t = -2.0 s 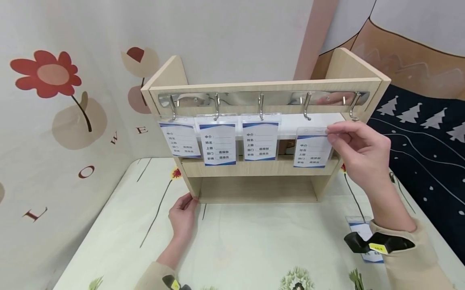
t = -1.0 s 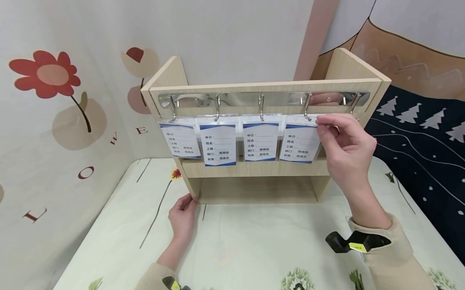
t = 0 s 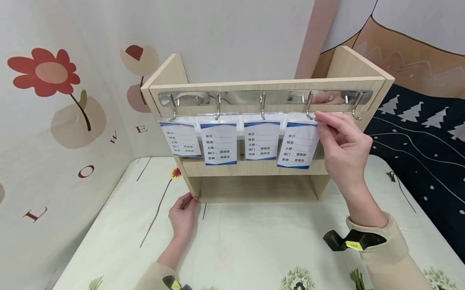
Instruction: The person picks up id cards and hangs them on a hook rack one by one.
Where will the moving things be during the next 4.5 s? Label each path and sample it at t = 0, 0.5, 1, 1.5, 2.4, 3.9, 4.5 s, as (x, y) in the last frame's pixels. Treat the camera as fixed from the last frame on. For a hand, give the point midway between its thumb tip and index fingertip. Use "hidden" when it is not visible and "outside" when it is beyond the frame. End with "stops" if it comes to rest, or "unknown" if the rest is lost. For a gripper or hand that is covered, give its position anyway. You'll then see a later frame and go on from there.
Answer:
right hand: (313, 119) (317, 136) (320, 161) (337, 173) (347, 194) (359, 208) (358, 213)

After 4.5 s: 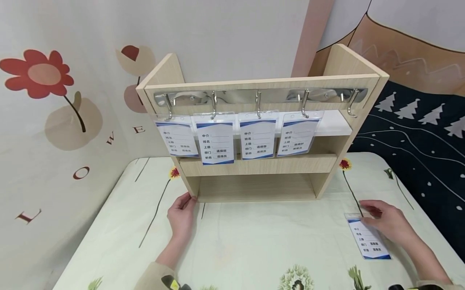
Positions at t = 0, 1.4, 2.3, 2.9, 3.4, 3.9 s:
blue and white ID card: (368, 237) (367, 236) (363, 237) (364, 237) (361, 232) (357, 229)
right hand: (356, 211) (358, 215) (358, 220) stops

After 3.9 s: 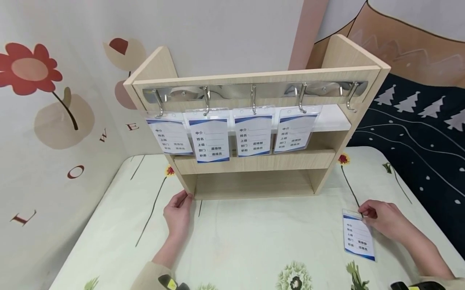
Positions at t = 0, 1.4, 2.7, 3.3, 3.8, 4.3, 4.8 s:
blue and white ID card: (358, 236) (353, 233) (352, 231) (349, 223) (349, 219) (351, 213) (349, 209)
right hand: (357, 215) (360, 217) (357, 212) (356, 202) (356, 198) (359, 192) (359, 190)

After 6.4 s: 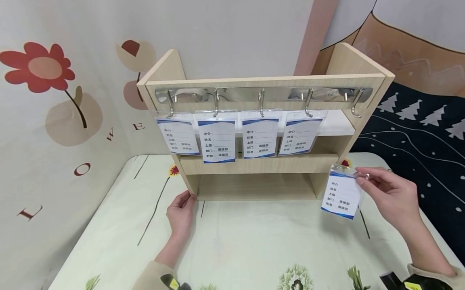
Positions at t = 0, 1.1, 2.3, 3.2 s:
blue and white ID card: (342, 193) (347, 164) (354, 143) (343, 142)
right hand: (354, 176) (363, 149) (368, 116) (358, 115)

